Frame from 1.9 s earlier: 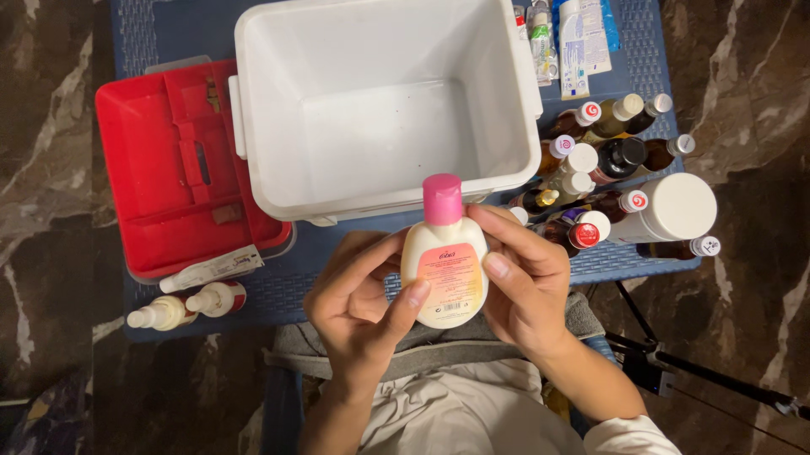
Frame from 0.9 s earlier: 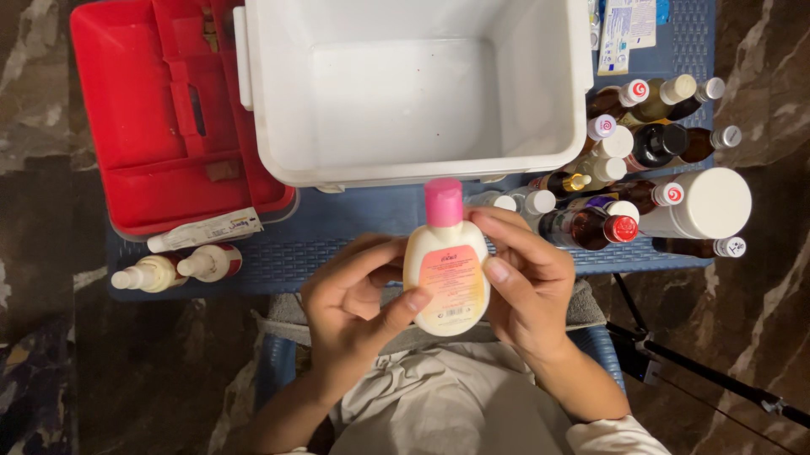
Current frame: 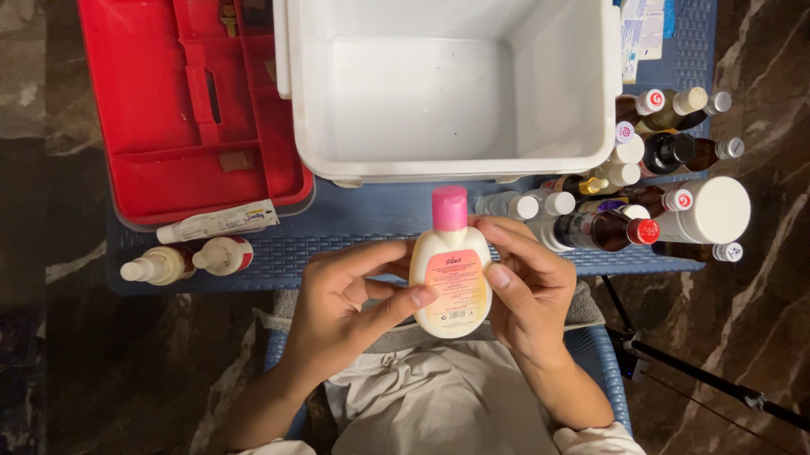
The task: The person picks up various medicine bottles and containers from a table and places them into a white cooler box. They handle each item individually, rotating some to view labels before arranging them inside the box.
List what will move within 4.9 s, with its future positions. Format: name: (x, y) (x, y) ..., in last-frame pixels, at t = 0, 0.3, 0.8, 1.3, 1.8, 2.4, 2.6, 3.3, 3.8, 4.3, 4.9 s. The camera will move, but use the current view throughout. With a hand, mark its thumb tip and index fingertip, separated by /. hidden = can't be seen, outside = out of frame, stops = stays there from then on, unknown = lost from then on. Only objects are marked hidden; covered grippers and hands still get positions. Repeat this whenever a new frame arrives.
white lotion bottle with pink cap: (451, 269) (449, 270) (449, 271) (440, 267) (443, 269) (441, 269) (442, 269) (435, 267) stops
left hand: (429, 293)/(433, 250) (427, 295)/(431, 252) (427, 296)/(432, 253) (418, 292)/(421, 247) (419, 293)/(421, 248) (418, 293)/(420, 248) (418, 293)/(420, 248) (414, 290)/(414, 246) stops
right hand: (492, 272)/(489, 230) (491, 276)/(489, 233) (490, 276)/(486, 236) (481, 302)/(481, 234) (467, 322)/(477, 242) (452, 335)/(478, 245) (451, 337)/(478, 247) (445, 334)/(470, 255) (439, 336)/(463, 257) stops

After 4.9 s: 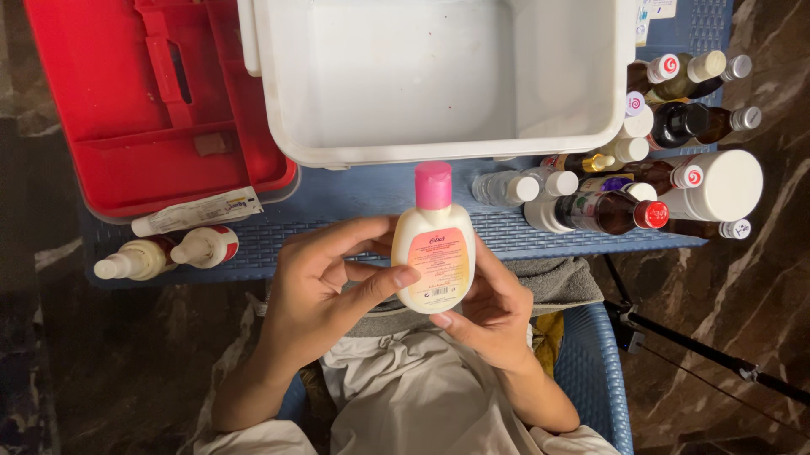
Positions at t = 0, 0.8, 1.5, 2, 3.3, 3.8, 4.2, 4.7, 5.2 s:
white lotion bottle with pink cap: (434, 244) (438, 249) (423, 249) (404, 252) (470, 247) (513, 217) (523, 215) (525, 212) (532, 212)
left hand: (410, 273)/(409, 223) (414, 278)/(415, 226) (430, 292)/(419, 189) (385, 253)/(422, 199) (477, 266)/(479, 233) (488, 224)/(489, 199) (492, 221)/(489, 195) (493, 220)/(490, 190) (499, 218)/(503, 197)
right hand: (437, 317)/(467, 234) (438, 317)/(468, 240) (419, 310)/(446, 258) (424, 306)/(444, 261) (461, 269)/(482, 230) (511, 230)/(516, 216) (525, 231)/(525, 219) (526, 231)/(528, 219) (527, 229)/(533, 212)

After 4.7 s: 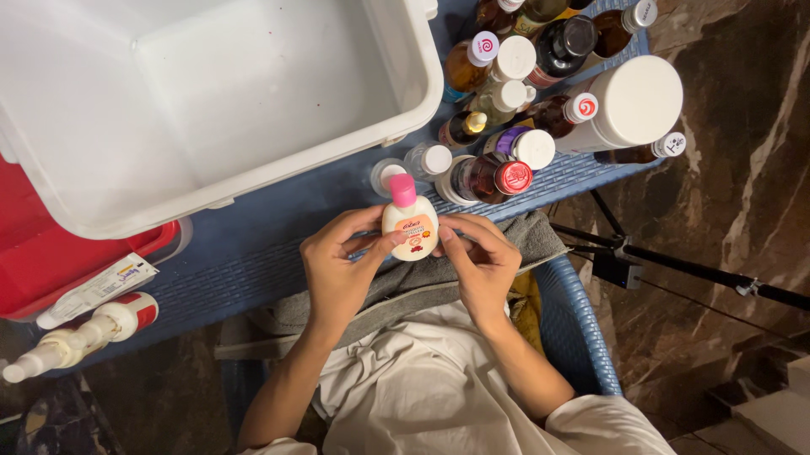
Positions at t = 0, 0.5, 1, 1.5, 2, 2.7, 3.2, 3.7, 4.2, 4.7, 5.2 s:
white lotion bottle with pink cap: (410, 221) (424, 217) (427, 217) (398, 230) stops
left hand: (398, 234)/(387, 205) (411, 228)/(401, 208) (418, 228)/(399, 210) (358, 235)/(335, 232) outside (93, 250)/(78, 235) (129, 259)/(125, 242) (140, 261)/(77, 238) (227, 154)/(122, 88) (364, 125)/outside outside
right hand: (445, 232)/(443, 220) (450, 228)/(450, 210) (453, 234)/(457, 213) (475, 253)/(494, 234) (385, 267)/(389, 254) (246, 202)/(188, 148) (256, 187)/(200, 131) (255, 192)/(202, 129) (324, 216)/(298, 148) (364, 199)/(378, 114) outside

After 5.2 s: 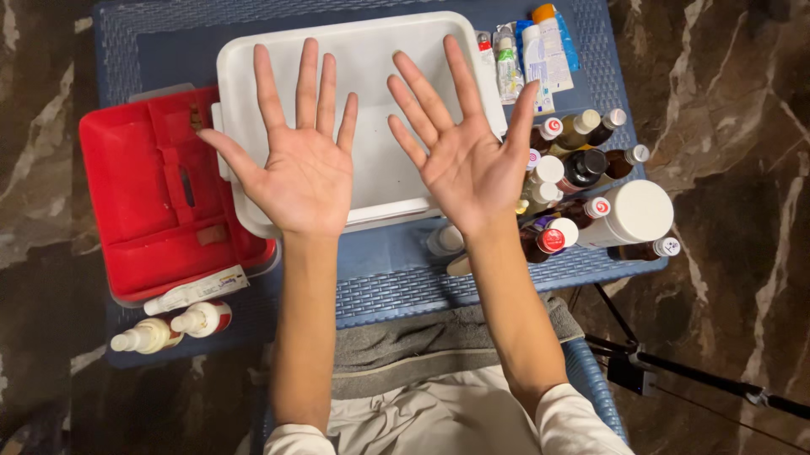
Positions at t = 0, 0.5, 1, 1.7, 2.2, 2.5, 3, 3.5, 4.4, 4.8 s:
large white plastic jar: (629, 215) (629, 215) (629, 215) (629, 215) (629, 215) (629, 215) (611, 225) (596, 240) (521, 150) (467, 85)
slim amber bottle with printed silver cap: (642, 250) (642, 250) (642, 250) (642, 250) (642, 250) (642, 250) (642, 250) (621, 269) (721, 177) (641, 149)
left hand: (203, 141)/(261, 51) (224, 131)/(256, 63) (367, 115)/(314, 40) (184, 109)/(250, 42) (355, 105)/(328, 50) (506, 129)/(504, 66) (585, 259)/(652, 202) (559, 250)/(626, 237) unknown
right hand: (540, 88)/(450, 39) (510, 91)/(449, 45) (370, 126)/(390, 55) (528, 73)/(457, 37) (487, 122)/(473, 61) (594, 186)/(669, 106) (589, 289)/(643, 228) (578, 276)/(598, 260) (646, 196)/(665, 180) (594, 171)/(613, 147)

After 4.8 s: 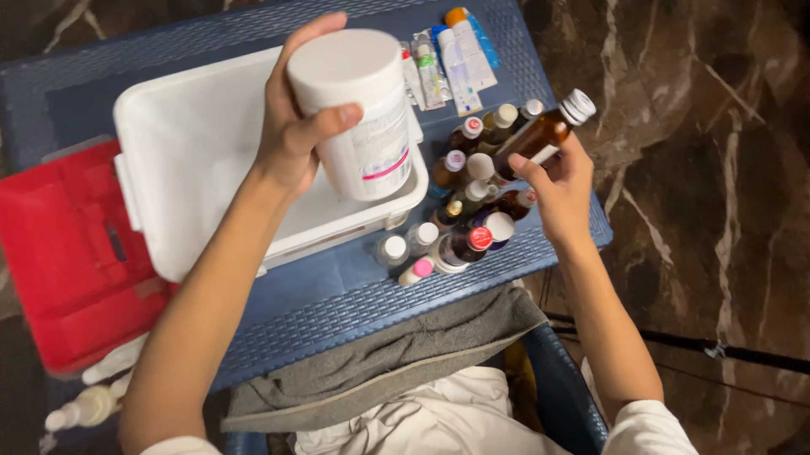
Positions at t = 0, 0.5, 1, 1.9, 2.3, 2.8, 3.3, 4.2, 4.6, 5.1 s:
large white plastic jar: (357, 114) (375, 106) (380, 116) (341, 213) (272, 166) (294, 189) (271, 147) (197, 153) (207, 165) (207, 162)
slim amber bottle with printed silver cap: (542, 135) (549, 205) (548, 219) stops
left hand: (352, 115)/(338, 20) (365, 139)/(352, 36) (384, 163)/(365, 52) (322, 255)/(296, 130) (279, 231)/(259, 131) (323, 243)/(234, 133) (301, 232)/(202, 121) (238, 199)/(119, 90) (214, 194)/(125, 91) (233, 194)/(137, 90)
right hand: (516, 161)/(527, 134) (522, 222)/(540, 210) (535, 226)/(611, 199) (334, 283)/(378, 143) (312, 231)/(313, 122) (336, 241)/(315, 134) (344, 159)/(315, 123) (235, 193)/(205, 109) (242, 203)/(226, 127) (245, 198)/(241, 114)

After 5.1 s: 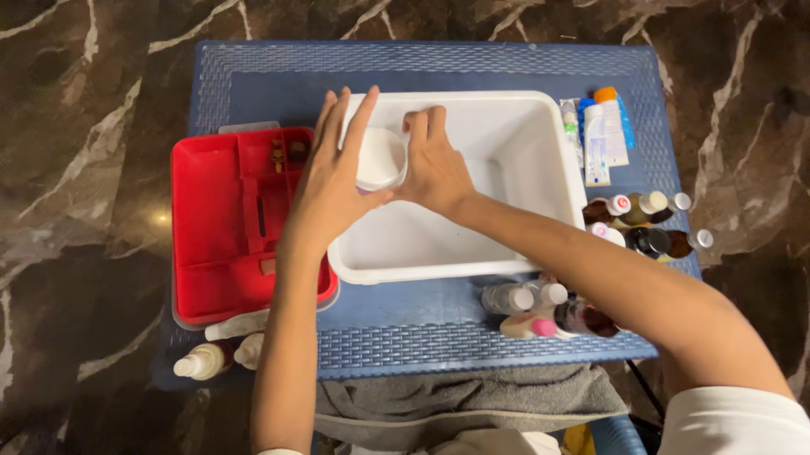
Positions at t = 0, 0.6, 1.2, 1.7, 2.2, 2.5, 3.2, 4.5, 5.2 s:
dark syrup bottle with red cap: (587, 317) (587, 317) (578, 301) (618, 300) (547, 143) (468, 140) (430, 120) (435, 127) (421, 147)
left hand: (390, 195)/(374, 89) (538, 259)/(559, 179) (534, 194)/(538, 169) (471, 150)/(500, 167) (452, 137)/(471, 121) (457, 136)/(461, 91) (421, 108)/(416, 76) (434, 137)/(432, 101) (422, 152)/(415, 130)
right hand: (379, 198)/(412, 127) (572, 289)/(584, 223) (569, 325)/(608, 273) (609, 324)/(639, 276) (588, 146)/(551, 98) (503, 123)/(470, 100) (438, 162)/(446, 130) (425, 175)/(441, 126) (417, 177)/(422, 141)

